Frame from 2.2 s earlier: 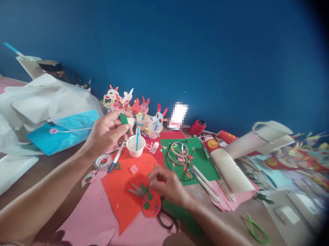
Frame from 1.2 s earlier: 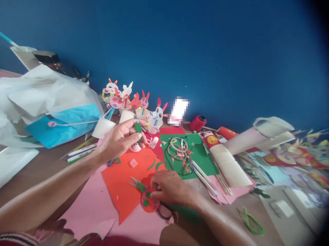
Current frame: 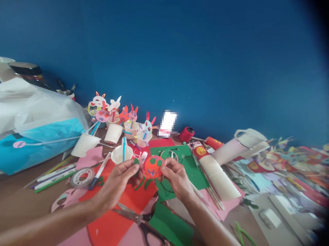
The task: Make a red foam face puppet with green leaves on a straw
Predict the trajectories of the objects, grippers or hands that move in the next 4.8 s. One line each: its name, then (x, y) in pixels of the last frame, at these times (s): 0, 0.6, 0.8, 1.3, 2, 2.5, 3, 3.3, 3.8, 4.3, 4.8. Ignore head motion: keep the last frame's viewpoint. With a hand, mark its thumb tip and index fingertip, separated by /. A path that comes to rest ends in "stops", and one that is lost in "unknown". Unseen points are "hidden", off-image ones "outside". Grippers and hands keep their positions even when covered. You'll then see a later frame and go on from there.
green foam leaf: (136, 162) (137, 166) (136, 165) (125, 161) (121, 154) (136, 164) (144, 173) (143, 171) (137, 167) (136, 169) (136, 169)
red foam face with green eyes: (153, 167) (150, 172) (151, 173) (148, 175) (141, 195) stops
left hand: (141, 165)/(143, 173) (141, 170)/(142, 174) (141, 169)/(141, 174) (127, 164)/(135, 165) (126, 162)/(133, 159) (137, 169)/(142, 171) (148, 177)/(147, 181) (147, 176)/(144, 182) (144, 172)/(142, 173) stops
right hand: (162, 167)/(165, 168) (158, 171)/(161, 173) (158, 171)/(161, 173) (154, 173)/(157, 175) (149, 192)/(149, 190) (159, 180)/(159, 182) (188, 155)/(186, 156) (191, 154)/(190, 155) (187, 156)/(186, 156) stops

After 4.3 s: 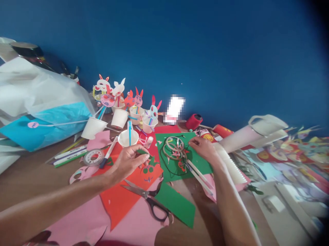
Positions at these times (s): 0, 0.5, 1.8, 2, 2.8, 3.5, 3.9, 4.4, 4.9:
green foam leaf: (142, 152) (142, 152) hidden hidden hidden hidden hidden (139, 160) (138, 160)
right hand: (191, 143)/(190, 144) (191, 143)/(190, 144) (190, 140)/(188, 140) (188, 140)/(186, 140) (197, 137)/(195, 136) (200, 135)/(198, 135) (196, 137)/(193, 137) (189, 139)/(186, 140) (151, 147)/(152, 137)

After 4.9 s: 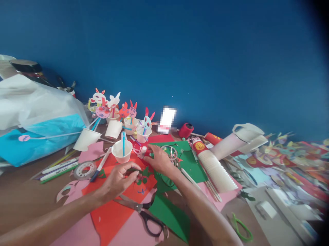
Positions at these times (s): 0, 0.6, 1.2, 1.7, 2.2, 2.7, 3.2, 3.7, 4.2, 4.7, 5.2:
white glue stick: (143, 152) (141, 163) (139, 164) (137, 163) (137, 163) (137, 162) (137, 163) (137, 162) (141, 162) (162, 157) (149, 169)
left hand: (137, 172)/(141, 173) (140, 172)/(143, 173) (139, 173)/(141, 173) (137, 170)/(140, 171) (137, 170)/(139, 170) (136, 169)/(139, 170) (137, 170)/(139, 170) (137, 170)/(139, 171) (140, 173)/(142, 174) (137, 164)/(140, 163) (137, 165)/(142, 167)
right hand: (145, 157)/(146, 147) (144, 169)/(144, 163) (142, 172)/(144, 173) (143, 172)/(145, 172) (144, 171)/(144, 173) (144, 170)/(144, 174) (145, 169)/(144, 175) (144, 169)/(143, 175) (147, 165)/(148, 163) (168, 156)/(168, 153) (152, 176)/(148, 165)

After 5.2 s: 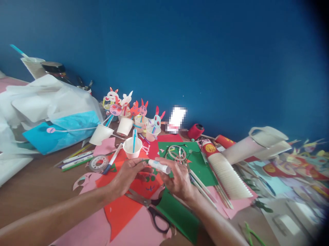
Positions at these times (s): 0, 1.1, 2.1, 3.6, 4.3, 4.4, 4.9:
left hand: (147, 161)/(152, 165) (146, 161)/(147, 169) (148, 165)/(151, 171) stops

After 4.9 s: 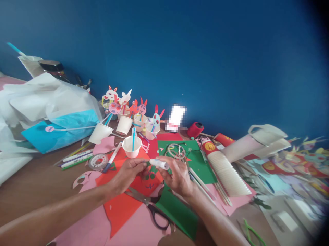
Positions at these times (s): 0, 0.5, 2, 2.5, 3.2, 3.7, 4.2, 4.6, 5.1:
white glue stick: (159, 163) (157, 166) (159, 164) (170, 154) (142, 166) stops
left hand: (147, 164)/(150, 169) (148, 163)/(150, 169) (148, 164)/(150, 169) (146, 163)/(151, 160) (147, 166)/(154, 155) (145, 164)/(152, 154) (146, 165)/(154, 156) (145, 163)/(153, 156) (143, 162)/(150, 157)
right hand: (160, 169)/(158, 160) (159, 171)/(156, 162) (161, 170)/(158, 160) (174, 156)/(173, 151) (155, 168)/(146, 176) (154, 170)/(145, 179) (155, 166)/(144, 179) (151, 173)/(149, 174) (149, 174)/(150, 175)

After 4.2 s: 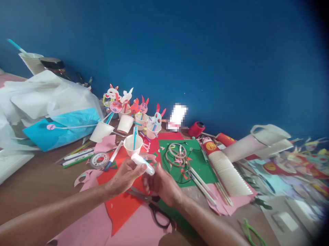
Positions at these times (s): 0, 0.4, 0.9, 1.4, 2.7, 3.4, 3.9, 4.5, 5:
white glue stick: (143, 164) (143, 163) (143, 162) (143, 161) (126, 152) (148, 165) (151, 169) (150, 173) (161, 160)
translucent glue stick cap: hidden hidden hidden hidden (131, 170) (170, 153) (161, 160) (157, 167) (172, 154)
left hand: (148, 164)/(155, 155) (147, 162)/(154, 155) (145, 160)/(152, 156) (147, 161)/(153, 155) (134, 155)/(138, 150) (150, 170)/(153, 170) (152, 175)/(150, 178) (152, 178)/(146, 183) (153, 172)/(154, 174)
right hand: (157, 165)/(146, 178) (153, 172)/(150, 173) (151, 173)/(151, 174) (155, 167)/(147, 179) (143, 169)/(141, 164) (171, 155)/(170, 150) (164, 163)/(162, 156) (160, 170)/(156, 163) (175, 156)/(172, 149)

